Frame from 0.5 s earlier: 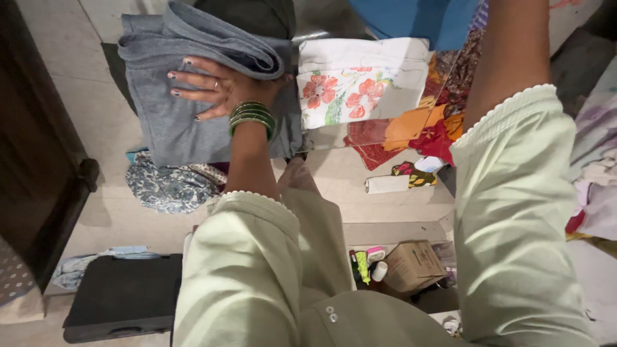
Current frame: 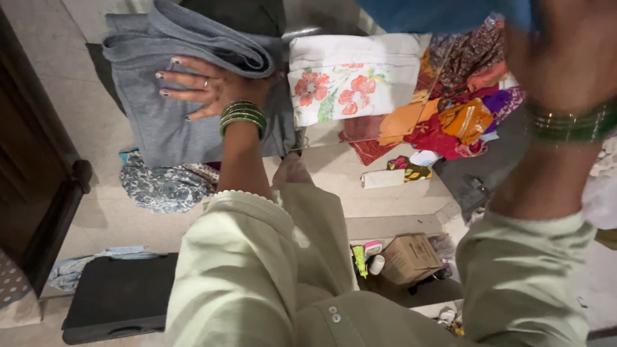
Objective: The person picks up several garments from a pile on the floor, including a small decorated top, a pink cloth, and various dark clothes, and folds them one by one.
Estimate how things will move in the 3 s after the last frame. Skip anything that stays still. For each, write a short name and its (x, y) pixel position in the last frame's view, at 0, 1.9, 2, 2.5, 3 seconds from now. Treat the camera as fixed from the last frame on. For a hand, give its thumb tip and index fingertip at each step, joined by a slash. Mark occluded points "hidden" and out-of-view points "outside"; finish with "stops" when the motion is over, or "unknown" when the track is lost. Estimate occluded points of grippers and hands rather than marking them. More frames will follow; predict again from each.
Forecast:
blue cloth: (443, 13) hidden hidden (419, 15) (419, 15)
folded white cloth with red flowers: (354, 77) (354, 77) (354, 77) (341, 82) (320, 93)
left hand: (278, 69)/(173, 60) (274, 69)/(169, 58) (278, 67)/(169, 58) (277, 64)/(169, 58) (279, 76)/(197, 57)
right hand: (522, 45)/(539, 4) (423, 30)/(435, 19) (384, 53)/(392, 26) (342, 80)/(352, 38) (343, 82)/(363, 60)

